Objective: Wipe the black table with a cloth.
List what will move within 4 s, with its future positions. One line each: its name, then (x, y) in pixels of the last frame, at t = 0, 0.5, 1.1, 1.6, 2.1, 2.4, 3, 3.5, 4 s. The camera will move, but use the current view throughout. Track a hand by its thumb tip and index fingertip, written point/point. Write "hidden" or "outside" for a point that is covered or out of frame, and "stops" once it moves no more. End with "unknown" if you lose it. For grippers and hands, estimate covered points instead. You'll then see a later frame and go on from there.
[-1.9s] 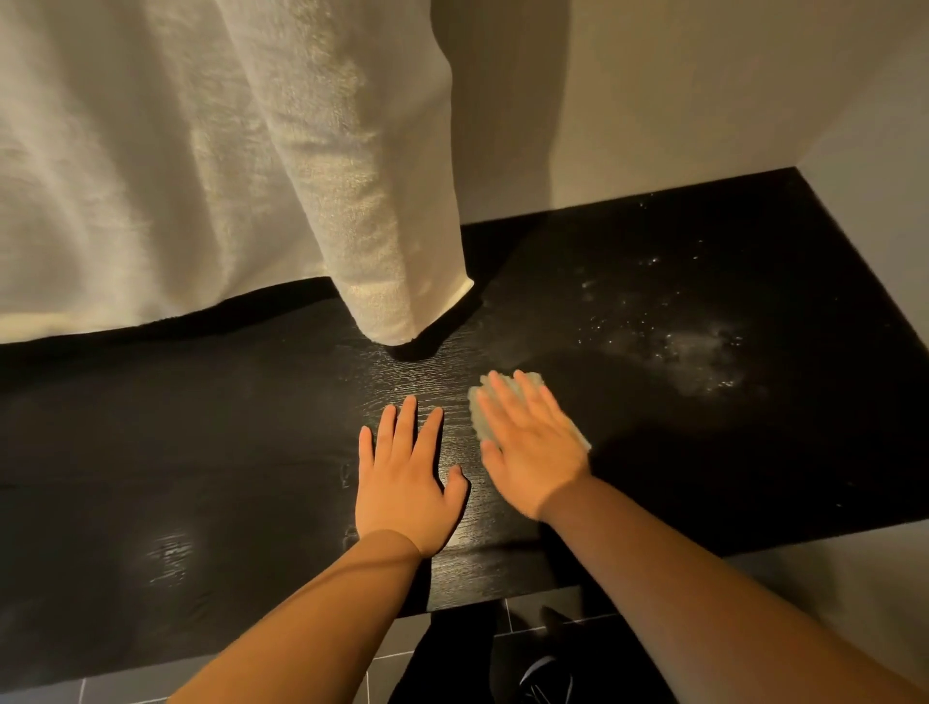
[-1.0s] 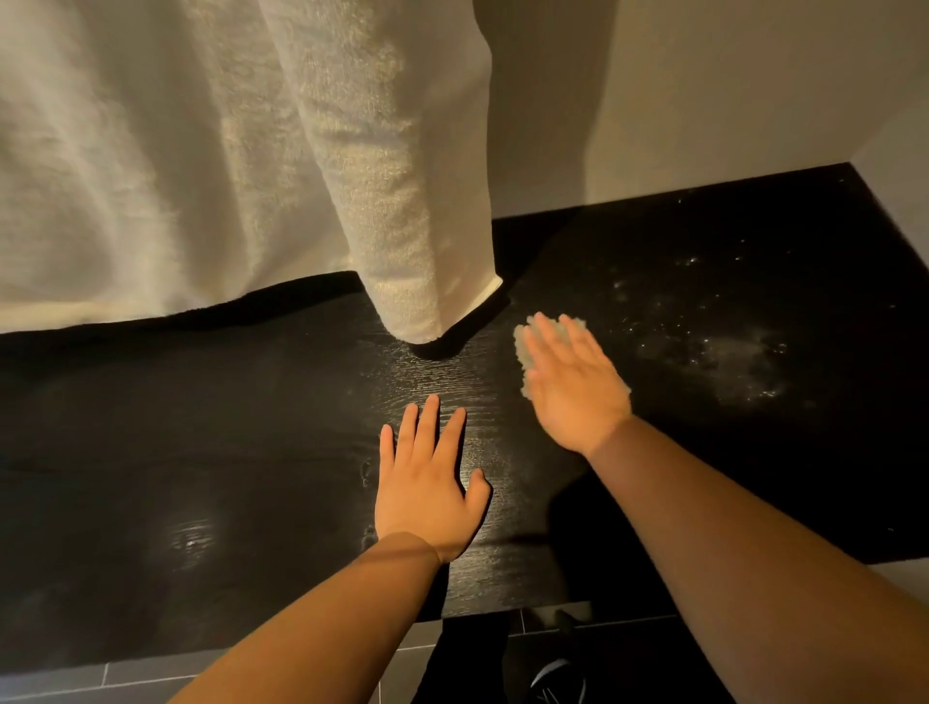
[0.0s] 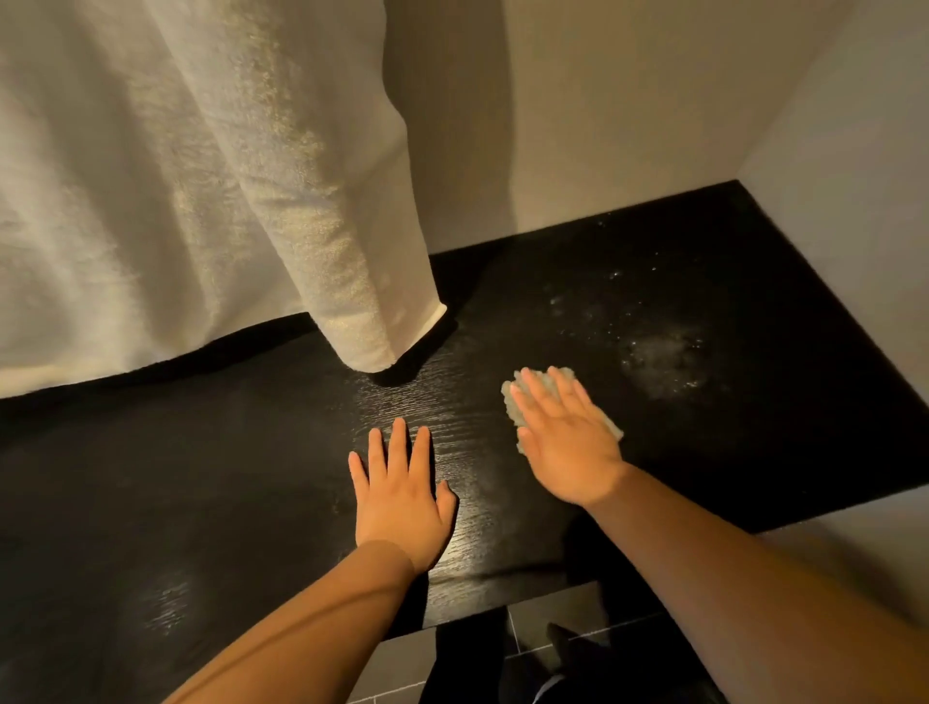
small grey cleaning cloth: (550, 408) (580, 340) (553, 315) (553, 358) (567, 384) (557, 312) (561, 284) (568, 302) (578, 323)
left hand: (443, 478)/(422, 428) (462, 415)/(448, 377) (464, 415)/(449, 375) (464, 414)/(449, 374) (480, 404)/(460, 362) (490, 348)/(473, 309) (486, 335)/(465, 290) (489, 334)/(468, 289) (523, 305)/(506, 271)
right hand: (527, 426)/(519, 389) (552, 353)/(552, 315) (528, 322)/(526, 292) (532, 376)/(526, 342) (542, 408)/(539, 360) (531, 326)/(534, 288) (536, 297)/(540, 272) (545, 322)/(545, 288) (552, 344)/(552, 309)

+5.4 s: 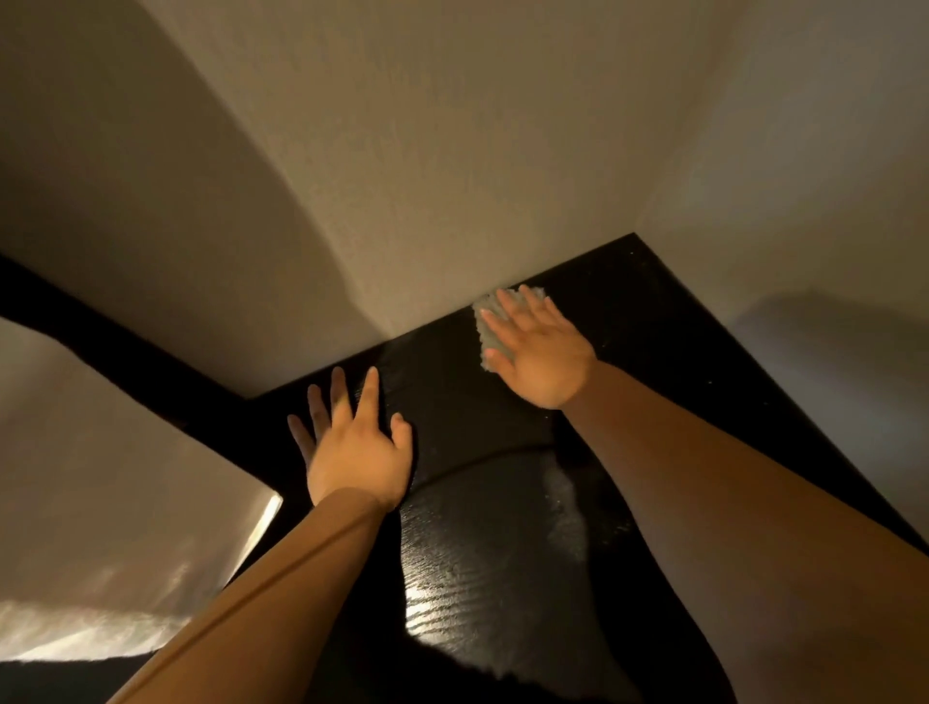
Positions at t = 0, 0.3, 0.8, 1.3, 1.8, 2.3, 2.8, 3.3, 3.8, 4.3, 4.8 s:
small grey cleaning cloth: (517, 327) (490, 367) (558, 306) (606, 278) (603, 281) (655, 303) (675, 337) (596, 386) (610, 399) (614, 389) (657, 388)
left hand: (394, 410)/(365, 367) (395, 411)/(374, 369) (492, 372)/(465, 331) (496, 370)/(467, 326) (498, 368)/(467, 326) (497, 368)/(466, 326) (497, 369)/(465, 327) (497, 372)/(465, 330) (496, 378)/(469, 337) (502, 479)/(475, 420) (502, 480)/(476, 418)
right hand: (489, 348)/(487, 304) (463, 397)/(460, 342) (542, 318)/(541, 278) (589, 290)/(591, 252) (579, 296)/(585, 252) (616, 315)/(642, 274) (641, 349)/(667, 308) (572, 408)/(569, 356) (579, 413)/(585, 361) (579, 416)/(580, 359) (627, 398)/(630, 354)

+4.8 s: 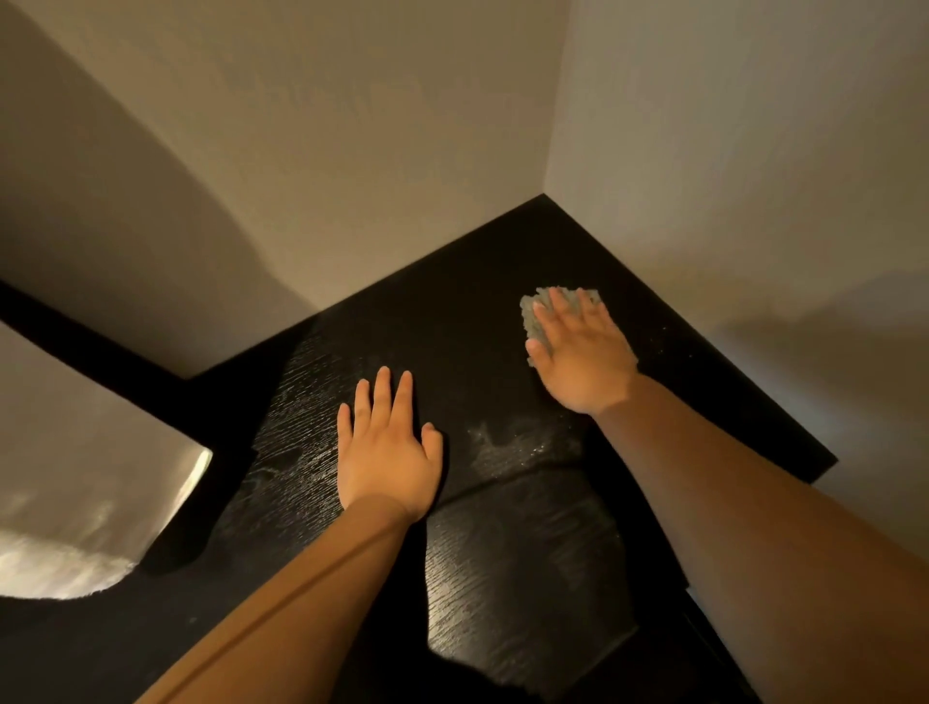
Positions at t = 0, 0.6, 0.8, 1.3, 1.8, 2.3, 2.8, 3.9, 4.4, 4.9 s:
small grey cleaning cloth: (563, 324) (573, 347) (496, 416) (494, 426) (555, 434) (621, 404) (633, 383) (670, 357) (728, 407) (713, 490)
left hand: (425, 420)/(401, 371) (424, 414)/(401, 371) (423, 415)/(402, 371) (419, 416)/(402, 374) (443, 463)/(420, 414) (480, 485)/(430, 438) (511, 460)/(456, 413) (527, 457)/(471, 401) (528, 457)/(483, 401) (532, 493)/(508, 431)
right hand: (535, 335)/(539, 298) (552, 366)/(550, 324) (484, 451)/(463, 404) (472, 458)/(461, 404) (525, 458)/(520, 403) (589, 422)/(587, 371) (610, 400)/(612, 350) (635, 374)/(648, 324) (691, 425)/(706, 372) (687, 514)/(684, 446)

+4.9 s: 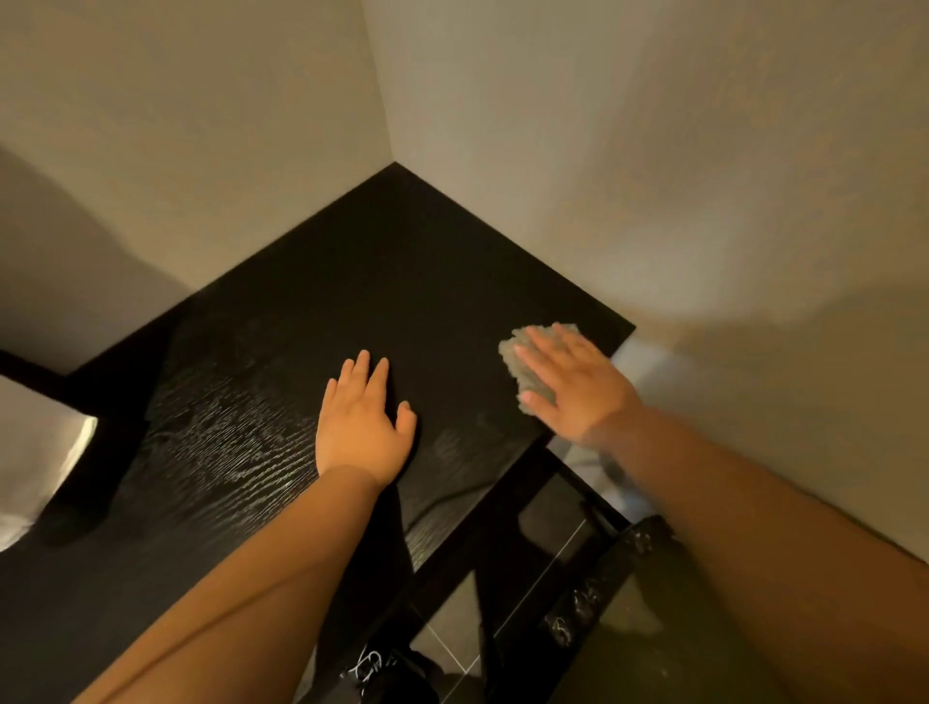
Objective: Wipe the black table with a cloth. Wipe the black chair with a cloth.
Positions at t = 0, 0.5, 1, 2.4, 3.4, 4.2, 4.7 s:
small grey cleaning cloth: (543, 363) (500, 425) (434, 480) (422, 508) (503, 681) (526, 683) (519, 685)
left hand: (406, 398)/(382, 356) (386, 502)/(374, 444) (386, 504)/(374, 444) (307, 615)/(309, 545) (351, 626)/(356, 559) (476, 576)/(483, 536) (472, 574)/(476, 547)
right hand: (522, 382)/(522, 338) (483, 458)/(477, 400) (416, 522)/(408, 462) (372, 539)/(400, 472) outside/(497, 678) outside/(510, 641) outside/(499, 651)

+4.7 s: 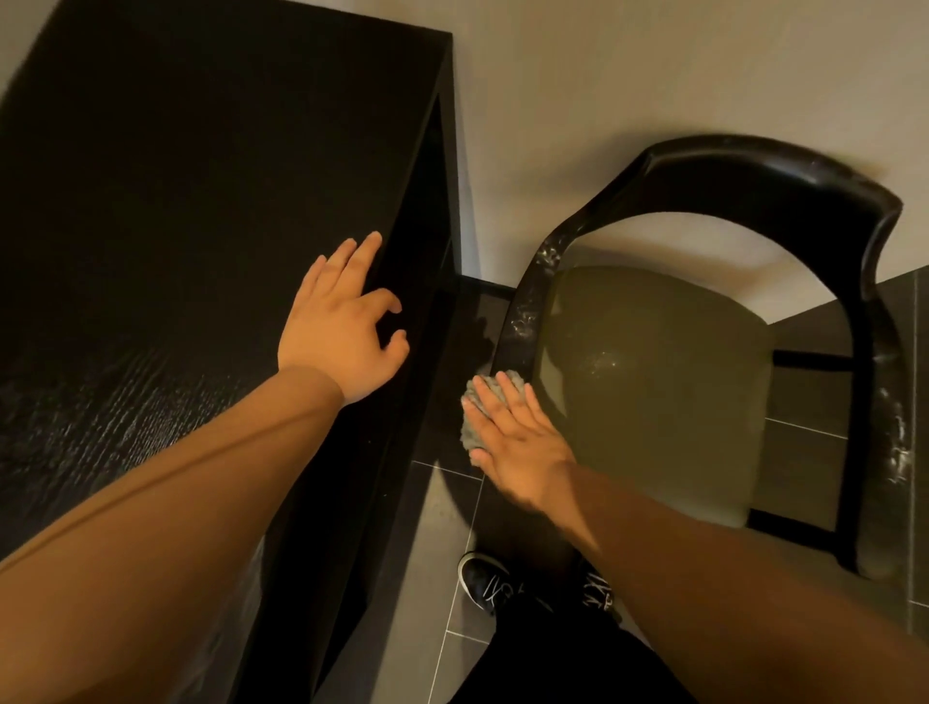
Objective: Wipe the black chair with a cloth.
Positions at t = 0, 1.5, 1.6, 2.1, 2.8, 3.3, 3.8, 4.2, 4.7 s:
small grey cleaning cloth: (496, 411) (518, 335) (512, 369) (527, 348) (546, 294) (542, 287) (552, 269) (564, 244) (576, 231)
left hand: (403, 329)/(398, 312) (397, 325)/(394, 315) (398, 324)/(394, 314) (400, 315)/(392, 309) (538, 342)/(494, 312) stops
right hand: (477, 450)/(471, 399) (492, 355)/(506, 313) (488, 390)/(503, 343) (504, 371)/(520, 326) (533, 325)/(528, 277) (536, 313)/(527, 269) (541, 293)/(536, 249) (556, 268)/(546, 224) (579, 246)/(561, 211)

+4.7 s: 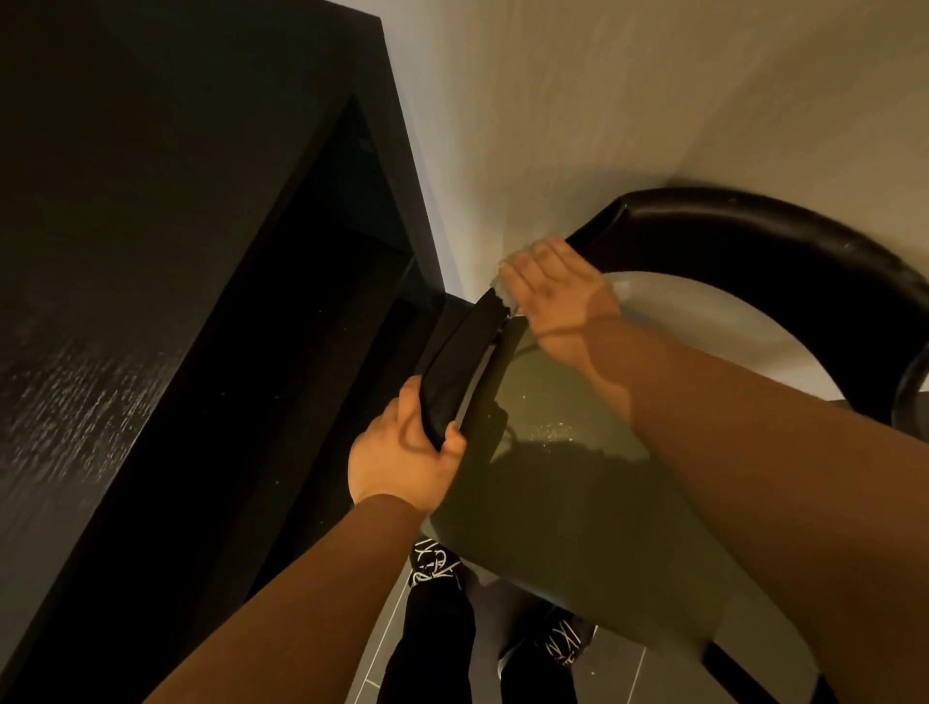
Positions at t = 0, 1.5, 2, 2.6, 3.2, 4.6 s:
small grey cleaning cloth: (530, 282) (648, 218) (694, 217) (751, 227) (789, 239) (906, 327)
left hand: (448, 415)/(409, 371) (486, 368)/(456, 304) (567, 272)/(527, 265) (567, 265)/(528, 263) (561, 267)/(527, 266) (764, 291)/(892, 244)
right hand: (530, 301)/(516, 254) (613, 239)/(641, 181) (684, 256)/(698, 181) (687, 265)/(751, 195) (756, 286)/(800, 202) (835, 334)/outside

